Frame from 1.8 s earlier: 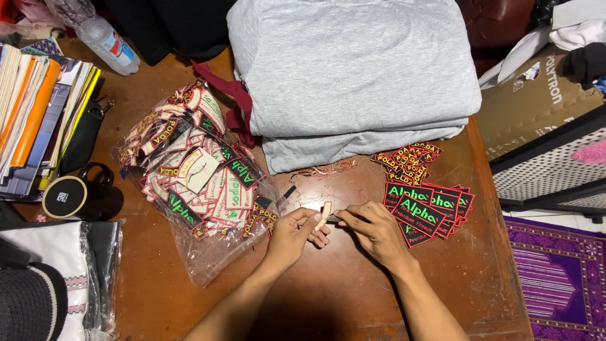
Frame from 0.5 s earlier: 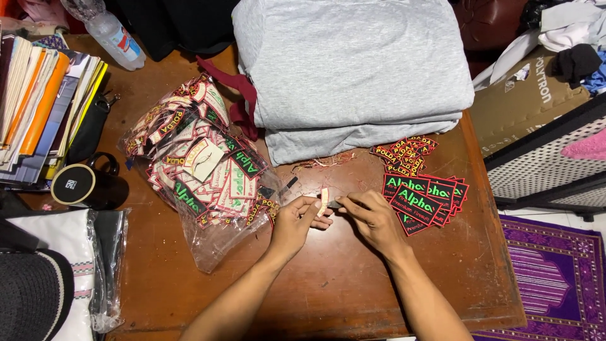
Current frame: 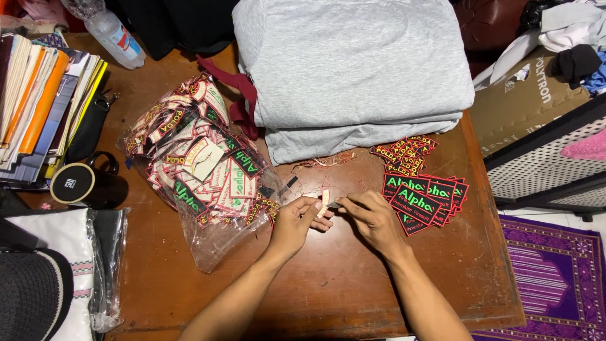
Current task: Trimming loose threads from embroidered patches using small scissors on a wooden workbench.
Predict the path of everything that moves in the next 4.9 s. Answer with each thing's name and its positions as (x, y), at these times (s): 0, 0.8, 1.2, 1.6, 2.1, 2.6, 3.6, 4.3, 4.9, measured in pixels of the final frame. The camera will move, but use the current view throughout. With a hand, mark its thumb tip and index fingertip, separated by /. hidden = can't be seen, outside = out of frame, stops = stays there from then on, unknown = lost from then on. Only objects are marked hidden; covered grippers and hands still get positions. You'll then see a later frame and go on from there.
small thread snips: (340, 207) (339, 206) (339, 208) (356, 191) (339, 204) stops
right hand: (343, 210)/(338, 202) (342, 210)/(337, 201) (341, 212)/(337, 203) (359, 196)/(356, 188) (342, 209)/(339, 202) (341, 211)/(336, 203) (344, 207)/(340, 198) stops

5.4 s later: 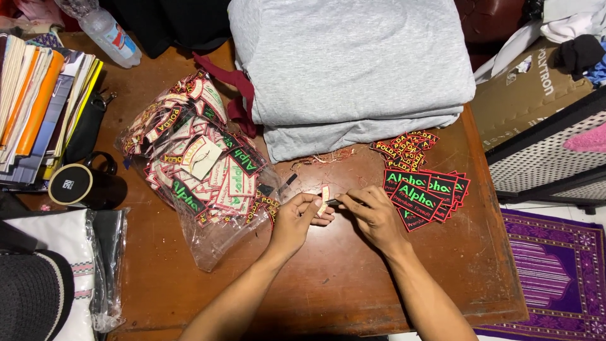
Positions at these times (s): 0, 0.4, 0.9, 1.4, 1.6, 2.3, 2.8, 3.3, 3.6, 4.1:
small thread snips: (340, 203) (340, 202) (339, 204) (338, 203) (339, 203) (346, 198) (341, 202) (339, 204) (339, 203) (351, 194)
right hand: (348, 205)/(337, 199) (349, 203)/(337, 198) (345, 206)/(336, 199) (345, 206)/(336, 199) (347, 205)/(336, 199) (349, 202)/(344, 195) (344, 206)/(339, 198) (342, 207)/(337, 199) (343, 207)/(337, 200) (352, 198)/(348, 190)

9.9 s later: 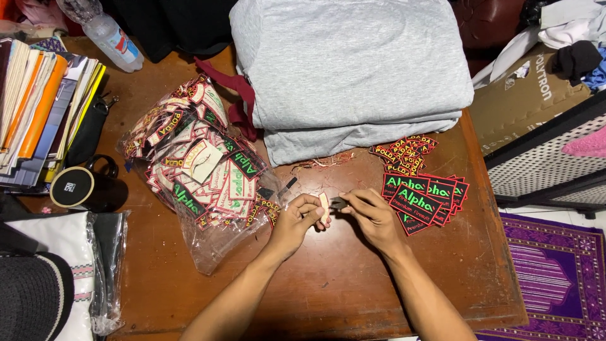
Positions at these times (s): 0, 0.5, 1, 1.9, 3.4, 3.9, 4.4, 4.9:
small thread snips: (344, 204) (336, 213) (337, 213) (337, 211) (342, 207) (338, 213) (332, 221) (338, 207)
right hand: (342, 208)/(340, 196) (336, 217)/(333, 206) (337, 215)/(335, 206) (337, 215)/(335, 205) (341, 212)/(339, 200) (337, 218)/(333, 206) (331, 227)/(327, 214) (337, 213)/(336, 198)

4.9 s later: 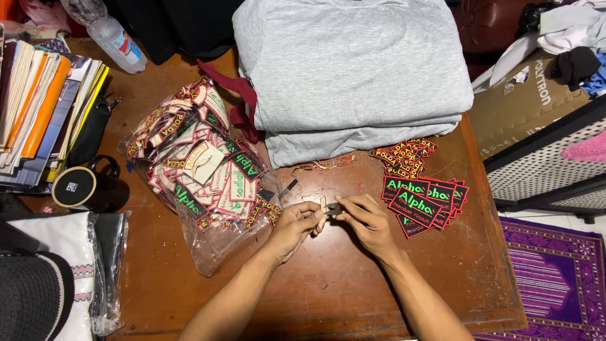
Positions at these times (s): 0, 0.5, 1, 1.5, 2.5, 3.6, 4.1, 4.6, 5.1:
small thread snips: (339, 208) (335, 214) (335, 212) (335, 213) (354, 210) (357, 217) stops
right hand: (337, 215)/(337, 200) (334, 220)/(332, 206) (336, 217)/(334, 206) (337, 217)/(334, 210) (339, 211)/(345, 217) (336, 214)/(335, 214) (336, 214)/(336, 215) (339, 211)/(339, 212) (333, 218)/(333, 218)

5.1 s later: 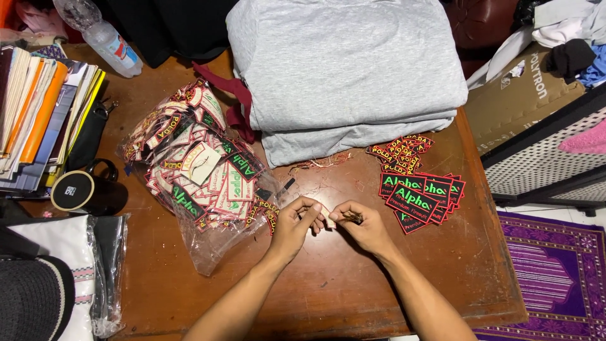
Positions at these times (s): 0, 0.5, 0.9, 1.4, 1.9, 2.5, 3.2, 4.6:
small curved embroidered patch: (327, 214) (321, 203) (317, 201) stops
small thread snips: (352, 216) (350, 199) (332, 206) stops
left hand: (319, 205)/(322, 208) (314, 203)/(317, 204) (308, 199)/(311, 201) (309, 198)/(312, 199) (310, 199)/(314, 199) stops
right hand: (329, 215)/(330, 215) (345, 203)/(348, 190) (336, 213)/(334, 200) (339, 208)/(339, 196) (340, 208)/(340, 202) (340, 207)/(339, 203) (342, 206)/(342, 206) (336, 205)/(338, 204)

